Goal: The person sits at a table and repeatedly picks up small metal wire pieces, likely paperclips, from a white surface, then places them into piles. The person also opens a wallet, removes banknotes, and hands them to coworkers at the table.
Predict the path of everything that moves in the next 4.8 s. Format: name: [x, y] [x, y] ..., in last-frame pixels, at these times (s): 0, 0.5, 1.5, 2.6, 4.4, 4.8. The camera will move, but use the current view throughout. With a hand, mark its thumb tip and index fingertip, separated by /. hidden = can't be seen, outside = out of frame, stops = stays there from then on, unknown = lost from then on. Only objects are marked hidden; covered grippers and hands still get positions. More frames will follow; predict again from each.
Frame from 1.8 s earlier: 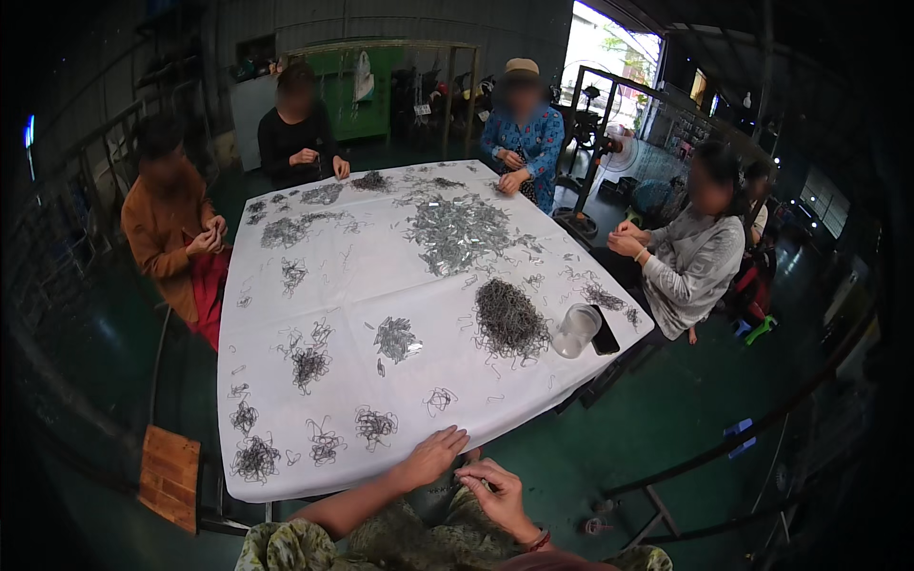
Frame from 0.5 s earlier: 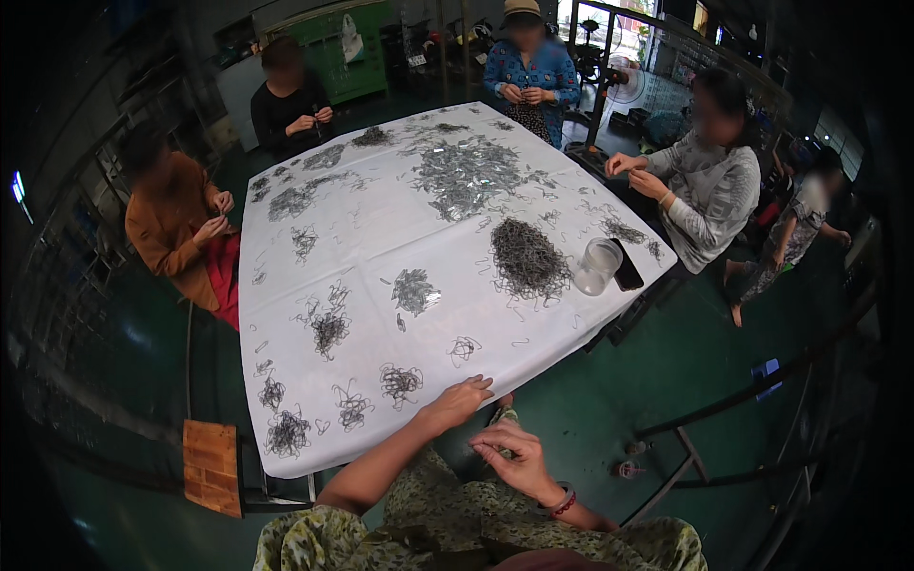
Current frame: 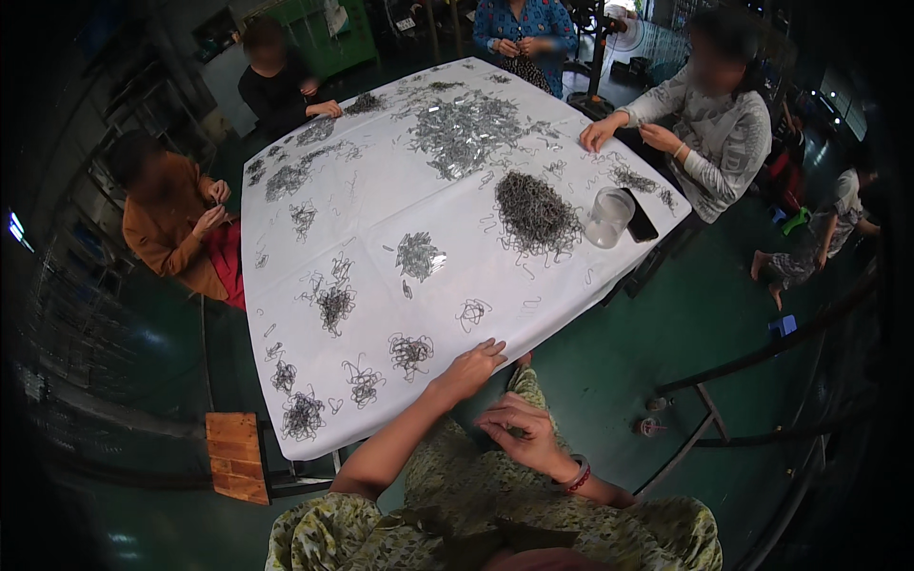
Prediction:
chain of wire hooks and metal plates: [478, 424] [502, 388] [521, 355] [488, 341] [447, 404] [449, 420]
left hand: [482, 369]/[503, 356] [523, 279]/[526, 271] [515, 348]/[519, 342] [482, 345]/[481, 339] [301, 332]/[299, 327] [316, 322]/[310, 324]
right hand: [484, 427]/[480, 420] [512, 396]/[508, 385] [524, 359]/[523, 349] [444, 242]/[441, 243] [449, 398]/[448, 392] [458, 414]/[458, 410]

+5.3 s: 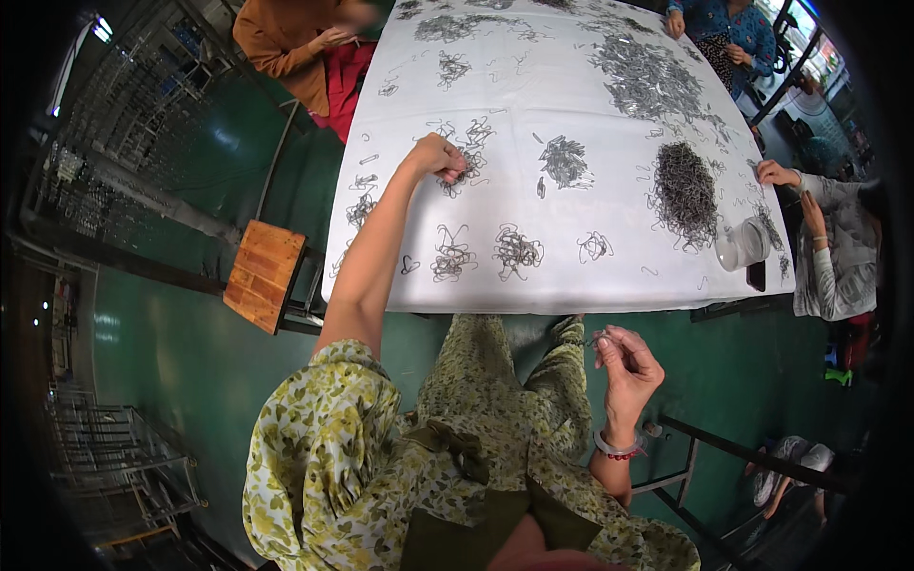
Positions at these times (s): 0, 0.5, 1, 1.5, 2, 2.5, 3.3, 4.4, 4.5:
chain of wire hooks and metal plates: [593, 340] [607, 310] [617, 323] [618, 296] [616, 306] [635, 315] [586, 332] [603, 351] [611, 342]
left hand: [463, 167]/[461, 166] [607, 304]/[608, 297] [615, 322]/[615, 313] [610, 298]/[613, 290] [606, 309]/[610, 300] [624, 319]/[626, 309] [437, 183]/[440, 179] [444, 162]/[437, 163] [504, 164]/[502, 165]
right hand: [602, 341]/[610, 331] [613, 317]/[618, 304] [619, 327]/[628, 311] [603, 189]/[598, 184] [610, 198]/[607, 194] [643, 317]/[645, 307] [599, 333]/[608, 321] [612, 361]/[613, 344] [620, 347]/[625, 333]

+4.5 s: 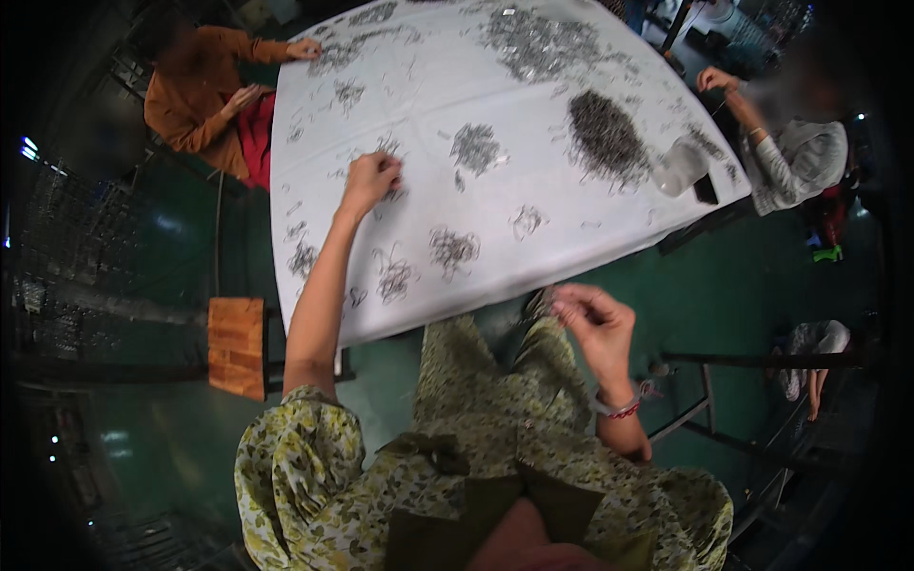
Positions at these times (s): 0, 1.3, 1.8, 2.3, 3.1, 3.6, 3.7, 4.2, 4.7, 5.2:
chain of wire hooks and metal plates: [544, 304] [670, 312] [671, 299] [671, 283] [664, 283] [643, 256] [635, 257] [567, 256] [544, 262] [550, 271]
left hand: [397, 171]/[396, 172] [509, 311]/[510, 305] [262, 292]/[262, 289] [286, 234]/[283, 228] [526, 200]/[527, 196] [639, 259]/[640, 252] [628, 258]/[629, 252] [559, 254]/[564, 248] [537, 263]/[538, 255] [538, 273]/[538, 266]
right hand: [557, 306]/[556, 290] [717, 305]/[727, 290] [753, 283]/[761, 268] [754, 269]/[763, 250] [701, 265]/[709, 249] [643, 263]/[649, 246] [636, 268]/[644, 249] [560, 176]/[554, 166] [512, 164]/[507, 160] [555, 276]/[557, 265]

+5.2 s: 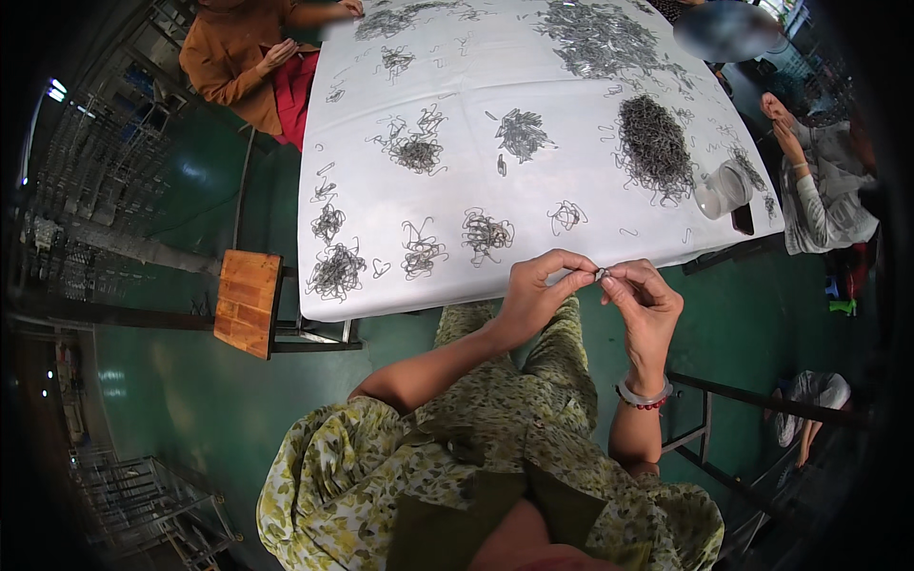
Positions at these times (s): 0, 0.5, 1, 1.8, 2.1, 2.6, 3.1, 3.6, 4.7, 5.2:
chain of wire hooks and metal plates: [598, 277] [611, 258] [632, 252] [604, 266] [604, 256] [625, 255] [638, 258] [619, 260] [673, 232] [681, 232]
left hand: [585, 276]/[585, 268] [592, 257]/[597, 232] [451, 155]/[447, 155] [600, 251]/[601, 245] [611, 241]/[614, 234] [637, 234]/[640, 229] [631, 262]/[635, 254] [609, 258]/[615, 251] [664, 234]/[665, 226] [667, 233]/[670, 222]
right hand: [604, 283]/[608, 272] [631, 256]/[631, 246] [636, 259]/[636, 243] [618, 262]/[620, 247] [615, 254]/[619, 240] [676, 213]/[677, 196] [569, 134]/[563, 132] [621, 180]/[617, 174] [679, 234]/[683, 228] [689, 235]/[696, 226]

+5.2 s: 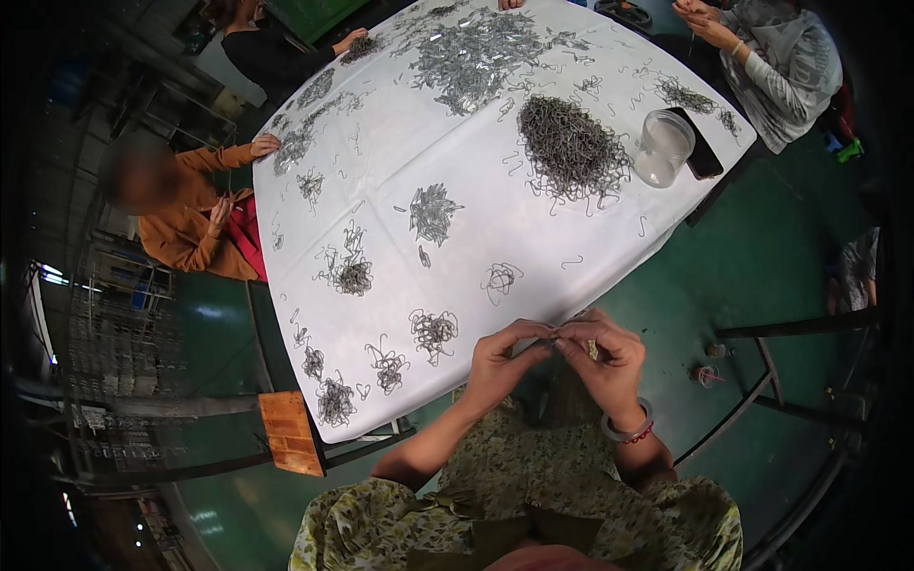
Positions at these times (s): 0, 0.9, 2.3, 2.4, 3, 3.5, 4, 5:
chain of wire hooks and metal plates: [553, 337] [608, 336] hidden hidden hidden hidden hidden hidden
left hand: [541, 339]/[543, 321] [570, 288]/[575, 283] unknown
right hand: [560, 342]/[562, 332] [610, 345]/[617, 324] unknown

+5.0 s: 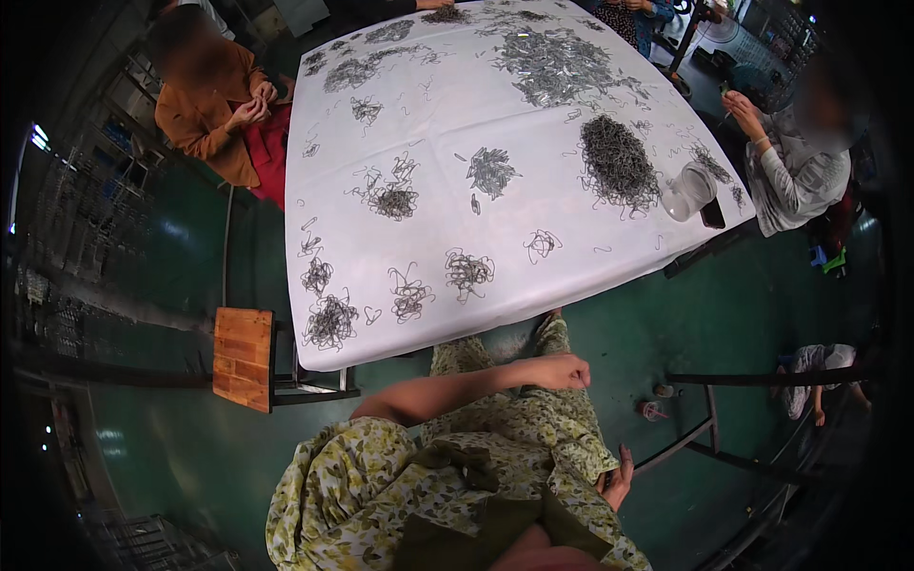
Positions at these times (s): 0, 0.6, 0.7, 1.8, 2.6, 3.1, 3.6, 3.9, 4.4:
left hand: [582, 385]/[585, 383] [607, 313]/[620, 282] [600, 303]/[609, 275] [597, 294]/[617, 280] [616, 294]/[622, 267] [623, 297]/[629, 265] [617, 305]/[624, 279] [616, 300]/[622, 283] [607, 280]/[604, 270]
right hand: [602, 475]/[604, 462] [647, 309]/[644, 295] [644, 297]/[639, 282] [642, 273]/[604, 266] [642, 272]/[609, 274] [653, 273]/[619, 269] [648, 278]/[620, 269] [639, 278]/[613, 274] [625, 289]/[633, 260]

